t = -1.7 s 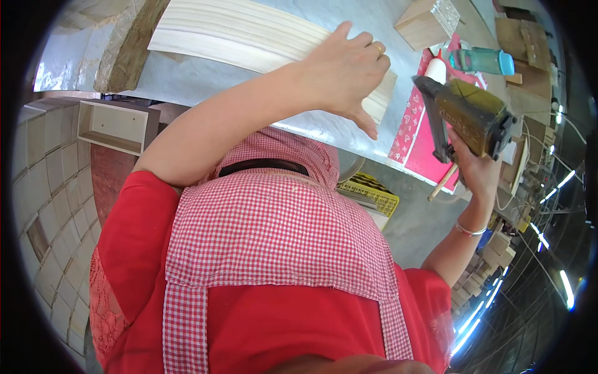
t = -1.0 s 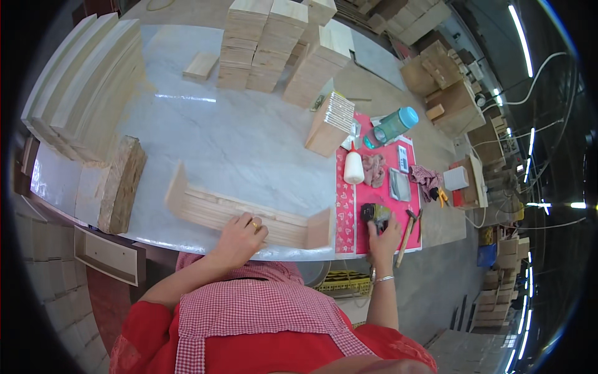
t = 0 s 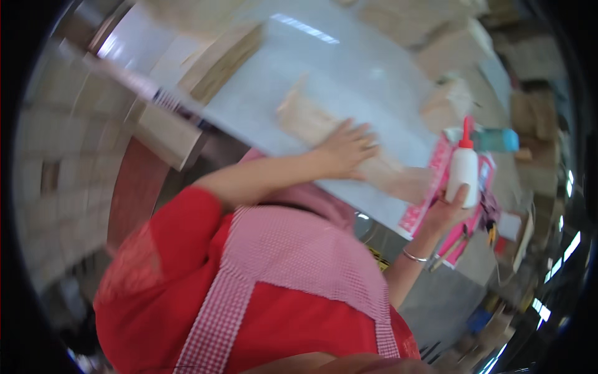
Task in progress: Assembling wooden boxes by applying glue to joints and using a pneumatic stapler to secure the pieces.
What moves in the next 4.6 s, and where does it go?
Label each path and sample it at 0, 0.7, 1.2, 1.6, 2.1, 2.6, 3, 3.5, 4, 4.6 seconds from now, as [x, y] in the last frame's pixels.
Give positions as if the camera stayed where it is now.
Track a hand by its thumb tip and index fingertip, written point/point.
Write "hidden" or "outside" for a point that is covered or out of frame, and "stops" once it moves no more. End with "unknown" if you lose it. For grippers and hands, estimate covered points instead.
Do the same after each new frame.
white glue bottle with red nozzle: [463, 172] [345, 141] [360, 115] [359, 119] [451, 207] [440, 225] [450, 201] [453, 215] [444, 156] hidden
U-shaped wooden box frame: [353, 151] [329, 140] [341, 141] [340, 142] [329, 132] [328, 130] [328, 129] [327, 128] [326, 129] [330, 133]
left hand: [362, 179]/[375, 147] [358, 165]/[368, 138] [359, 174]/[367, 137] [359, 174]/[367, 137] [330, 152]/[344, 119] unknown
right hand: [461, 184]/[467, 180] [348, 155]/[383, 127] [362, 124]/[393, 106] [362, 126]/[391, 107] [463, 219]/[467, 205] [445, 230]/[459, 219] [452, 204]/[468, 199] [455, 217]/[467, 212] [444, 159]/[456, 168] [439, 144]/[445, 145]

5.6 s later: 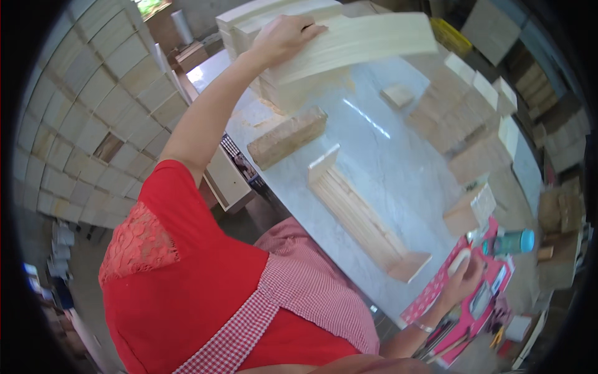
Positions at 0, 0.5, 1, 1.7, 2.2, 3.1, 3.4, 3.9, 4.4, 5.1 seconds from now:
U-shaped wooden box frame: [361, 219] [361, 219] [361, 219] [401, 252] [395, 254] [370, 244] stops
long pale wooden board: [350, 42] [427, 192] [403, 205] [371, 204] [378, 213] [379, 210] [380, 212] [387, 219] [387, 219] [383, 213]
left hand: [322, 31]/[307, 36] [404, 162]/[415, 141] [417, 260]/[460, 235] [392, 262]/[427, 236] stops
right hand: [467, 260]/[474, 256] [468, 247]/[464, 235] [440, 261]/[439, 248] [383, 265]/[419, 241] [381, 263]/[416, 239] [382, 274]/[428, 245] [381, 269]/[426, 243] [372, 293]/[414, 266] [373, 288]/[412, 267] [379, 297]/[420, 271]

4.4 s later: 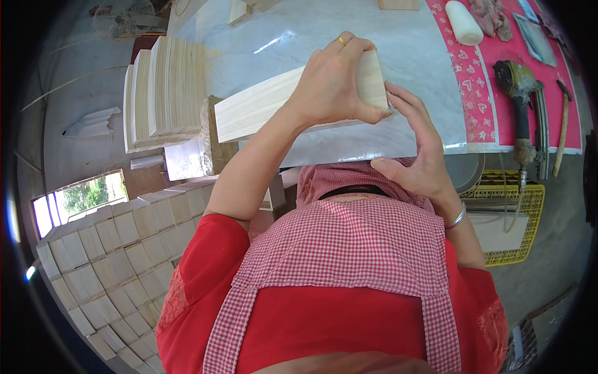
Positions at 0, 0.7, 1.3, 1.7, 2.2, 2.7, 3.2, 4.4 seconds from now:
pneumatic stapler: [520, 94] [520, 94] [520, 94] [520, 94] [520, 94] [520, 94] [515, 87] [486, 88]
left hand: [380, 112]/[370, 50] [375, 109]/[366, 49] [374, 119]/[365, 57] [378, 115]/[369, 54] [379, 114]/[370, 53] [377, 108]/[368, 47] [386, 109]/[373, 50] [397, 109]/[379, 55]
right hand: [373, 162]/[390, 94] [381, 168]/[397, 89] [469, 47]/[472, 30] [477, 17]/[476, 13] [395, 65]/[392, 40] [393, 152]/[395, 104] [513, 94]/[517, 108] [494, 133]/[490, 86]

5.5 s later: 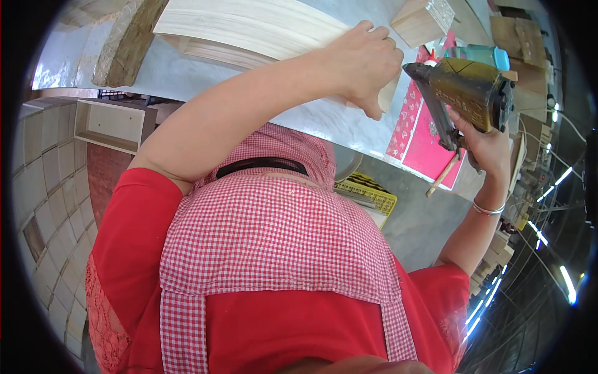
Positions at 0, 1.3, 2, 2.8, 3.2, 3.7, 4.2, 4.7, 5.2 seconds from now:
pneumatic stapler: [464, 95] [482, 149] [487, 116] [437, 40] [420, 25] [416, 22] [422, 4] outside outside
U-shaped wooden box frame: [248, 58] [291, 70] [308, 99] [315, 93] stops
long pale wooden board: [280, 30] [299, 24] [344, 65] [358, 74] [357, 75] [354, 73] stops
left hand: [371, 105]/[380, 63] [283, 82]/[278, 55] [287, 116]/[303, 81] [306, 16]/[297, 25] [304, 19]/[305, 25] [287, 82]/[308, 13] stops
right hand: [451, 115]/[459, 94] [471, 163]/[478, 155] [476, 139]/[483, 127] [433, 88]/[437, 57] [414, 72]/[415, 41] [408, 73]/[410, 38] [414, 48]/[422, 17] [411, 42]/[422, 12] [413, 46]/[419, 12]

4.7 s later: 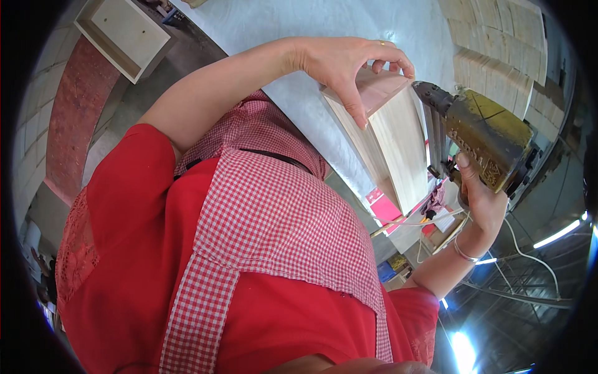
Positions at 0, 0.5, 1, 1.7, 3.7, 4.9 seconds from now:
pneumatic stapler: [480, 136] [480, 134] [480, 133] [460, 162] hidden hidden
U-shaped wooden box frame: [363, 143] [363, 143] [363, 145] [372, 147] [340, 110] hidden
long pale wooden board: [402, 145] [401, 144] [401, 147] [410, 152] [392, 84] hidden
left hand: [353, 123]/[406, 78] [353, 124]/[406, 78] [352, 123]/[406, 76] [362, 87]/[392, 64] [289, 6]/[282, 13] [127, 64]/[151, 70]
right hand: [455, 160]/[474, 140] [454, 163]/[473, 140] [454, 159]/[471, 141] [429, 193]/[447, 172] [417, 190]/[417, 185] [272, 9]/[271, 28]

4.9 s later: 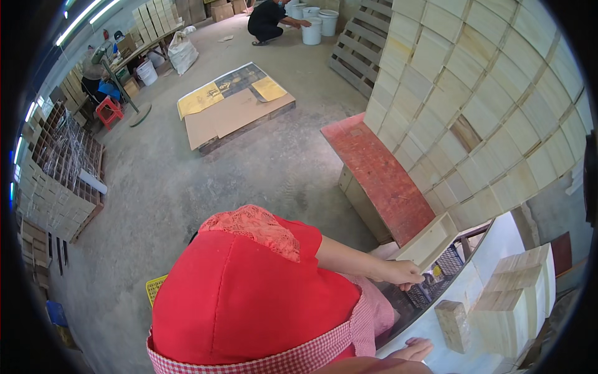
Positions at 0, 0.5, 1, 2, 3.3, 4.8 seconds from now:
left hand: [424, 279]/[411, 287] [423, 293]/[412, 297] [433, 295]/[434, 301] [347, 51]/[330, 39] [351, 75]/[341, 65] [330, 80]/[317, 75]
right hand: [429, 342]/[417, 343] [433, 323]/[418, 333] [440, 299]/[427, 290] [377, 264]/[373, 271] [380, 266]/[373, 277] [371, 270]/[371, 277]

